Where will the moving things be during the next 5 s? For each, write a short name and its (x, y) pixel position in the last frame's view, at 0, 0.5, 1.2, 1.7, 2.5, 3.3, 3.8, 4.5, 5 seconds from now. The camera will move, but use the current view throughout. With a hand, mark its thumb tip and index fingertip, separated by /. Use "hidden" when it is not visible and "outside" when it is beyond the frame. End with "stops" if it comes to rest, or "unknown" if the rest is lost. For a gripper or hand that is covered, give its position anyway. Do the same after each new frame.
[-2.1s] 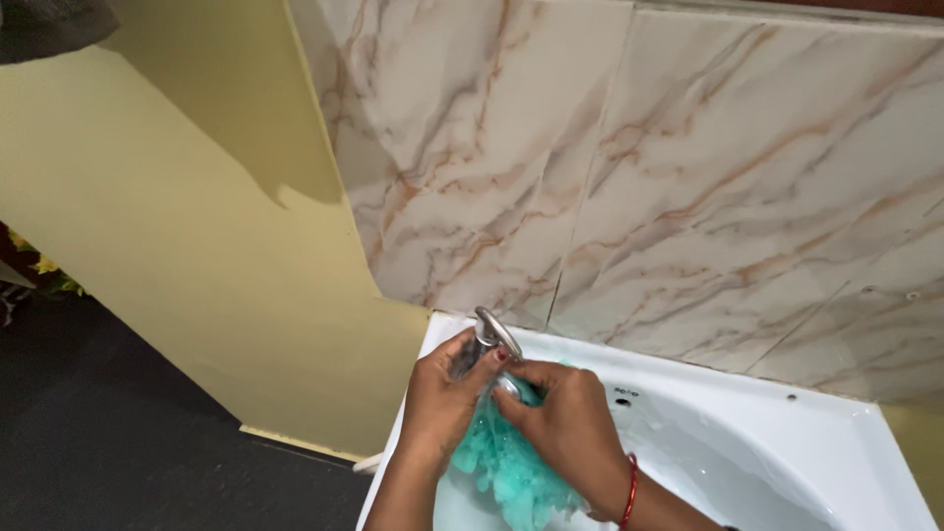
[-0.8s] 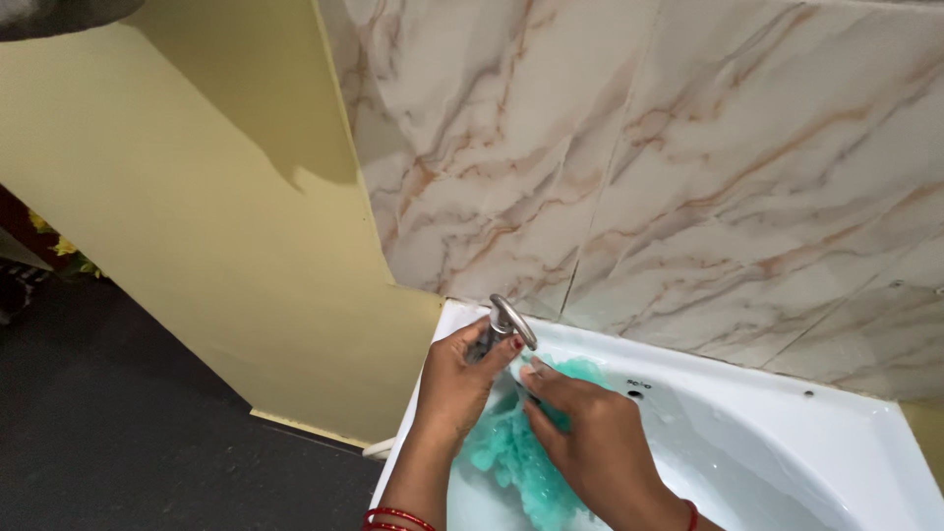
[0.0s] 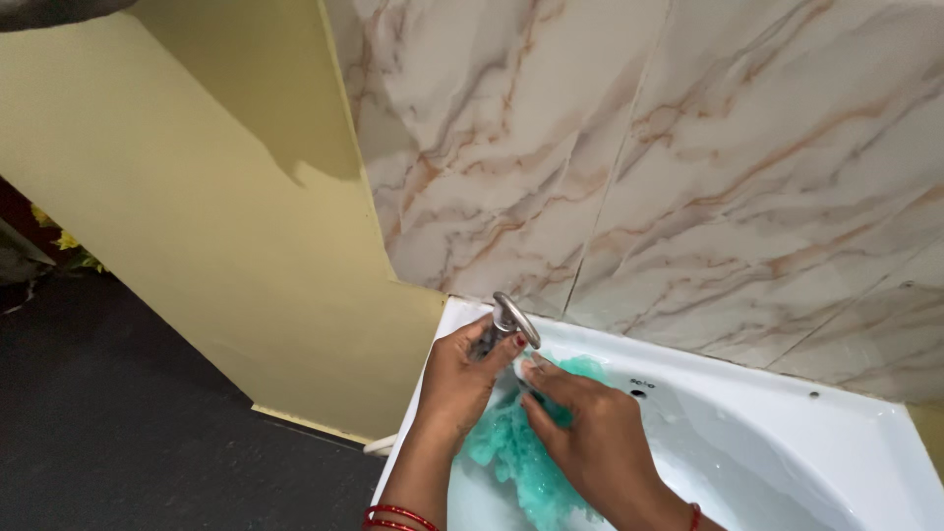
teal mesh loofah: (524, 450) (525, 451) (527, 459) (533, 454) (544, 458) (549, 460) (528, 459) (533, 469) (540, 439)
left hand: (522, 338)/(510, 322) (517, 336)/(517, 322) (524, 338)/(503, 318) (523, 338)/(516, 323) (521, 339)/(513, 319) (519, 341)/(515, 329) (516, 340)/(514, 325) (511, 342)/(497, 314) (489, 415)/(475, 362)
right hand: (524, 401)/(525, 363) (516, 389)/(525, 363) (539, 410)/(533, 379) (543, 398)/(536, 368) (554, 400)/(542, 369) (560, 390)/(542, 368) (547, 406)/(518, 385) (551, 411)/(520, 387) (554, 341)/(546, 324)

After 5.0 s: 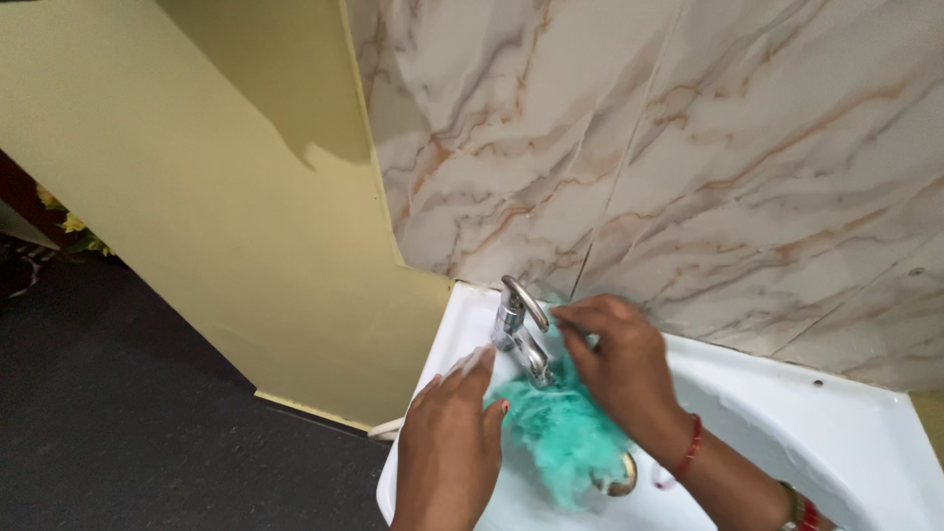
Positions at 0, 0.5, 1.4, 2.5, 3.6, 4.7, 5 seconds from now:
teal mesh loofah: (563, 428) (536, 451) (575, 456) (608, 473) stops
left hand: (501, 404)/(487, 351) (478, 415)/(483, 363) (483, 405)/(487, 341) (495, 373)/(491, 342) (506, 284)/(509, 273) (504, 296)/(523, 286) (501, 296)/(526, 299)
right hand: (567, 331)/(558, 314) (547, 401)/(545, 387) (597, 398)/(547, 346) (565, 320)/(567, 308) (525, 306)/(529, 295) (526, 304)/(528, 292) (526, 304)/(528, 285)

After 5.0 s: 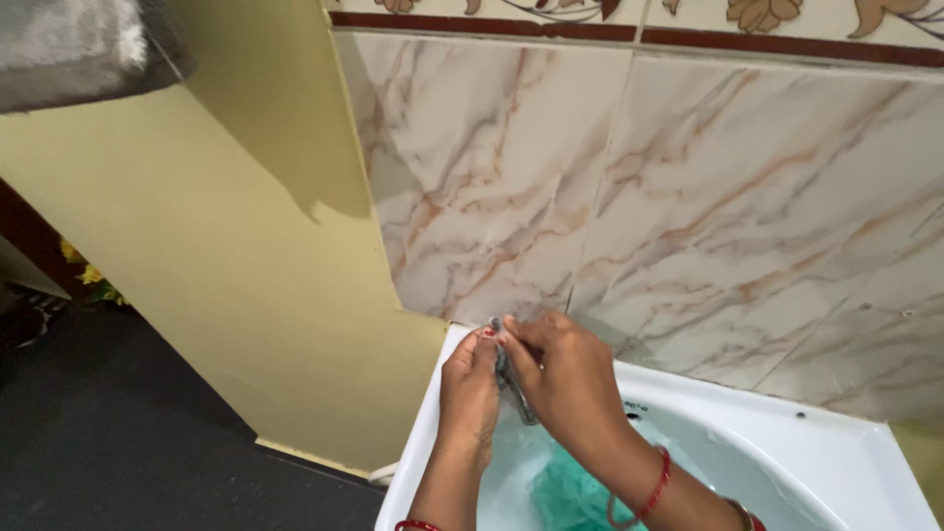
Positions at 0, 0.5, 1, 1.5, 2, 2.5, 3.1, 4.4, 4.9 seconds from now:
teal mesh loofah: (578, 497) (578, 497) (578, 497) (578, 497) (578, 497) (578, 497) (578, 497) (578, 497) (532, 473)
left hand: (487, 335)/(511, 337) (488, 338)/(511, 332) (487, 341)/(503, 328) (482, 341)/(502, 331) (475, 344)/(497, 331) (470, 344)/(499, 336) (488, 354)/(500, 334) (505, 379)/(494, 333) (501, 455)/(480, 390)
right hand: (506, 342)/(509, 326) (505, 338)/(507, 323) (498, 326)/(509, 330) (495, 334)/(499, 314) (493, 350)/(507, 325) (488, 361)/(507, 352) (513, 373)/(513, 383) (509, 413)/(522, 383) (556, 493)/(542, 467)

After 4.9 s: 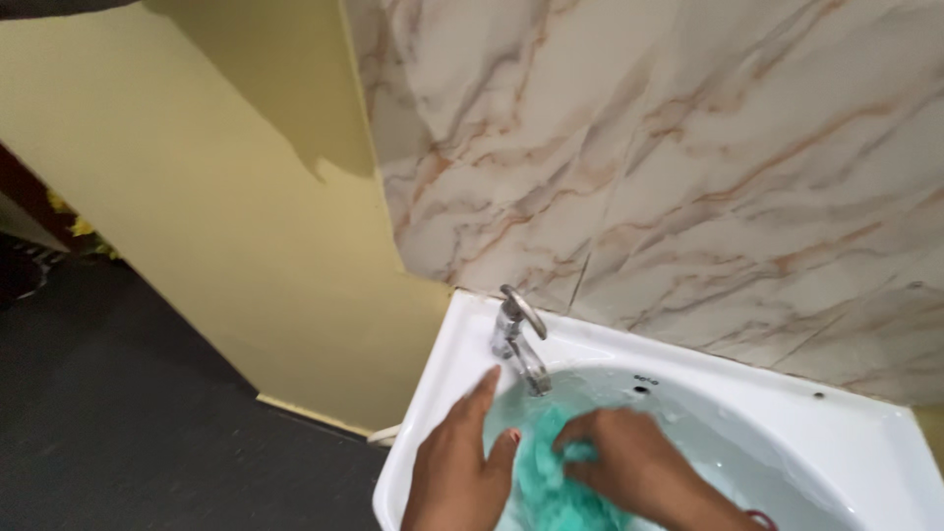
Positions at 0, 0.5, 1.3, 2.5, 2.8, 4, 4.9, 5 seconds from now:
teal mesh loofah: (561, 472) (526, 464) (528, 422) (550, 412) (553, 422) (568, 415) (547, 407) (549, 410)
left hand: (514, 436)/(491, 365) (469, 427)/(486, 386) (493, 414)/(485, 381) (486, 403)/(482, 369) (489, 422)/(487, 377) (503, 414)/(493, 377) (491, 408)/(478, 360) (498, 411)/(485, 365)
right hand: (572, 476)/(556, 447) (578, 395)/(560, 358) (588, 391)/(568, 351) (584, 404)/(571, 353) (589, 407)/(569, 354) (562, 381)/(538, 347) stops

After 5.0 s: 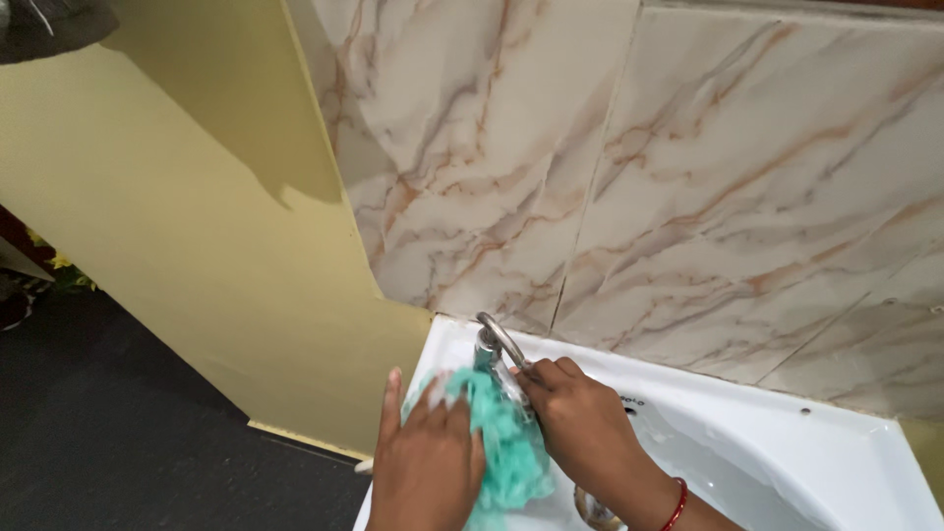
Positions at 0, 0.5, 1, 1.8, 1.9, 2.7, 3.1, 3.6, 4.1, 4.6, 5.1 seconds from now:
teal mesh loofah: (499, 442) (485, 450) (495, 444) (506, 445) (510, 439) (508, 443) (507, 442) (504, 460) (495, 479) (491, 470) (513, 469)
left hand: (476, 437)/(463, 390) (475, 471)/(461, 419) (481, 458)/(462, 407) (489, 444)/(472, 403) (491, 431)/(469, 394) (488, 426)/(469, 392) (485, 422)/(469, 397) (485, 445)/(471, 407) (473, 479)/(461, 436) (470, 468)/(458, 430) (485, 469)/(463, 432)
right hand: (540, 404)/(520, 372) (543, 408)/(522, 376) (541, 409)/(521, 376) (541, 406)/(520, 371) (547, 407)/(520, 374) (545, 411)/(517, 378) (545, 410)/(517, 377) (540, 411)/(517, 376) (537, 402)/(516, 372) (538, 399)/(517, 374) (533, 476)/(554, 442)

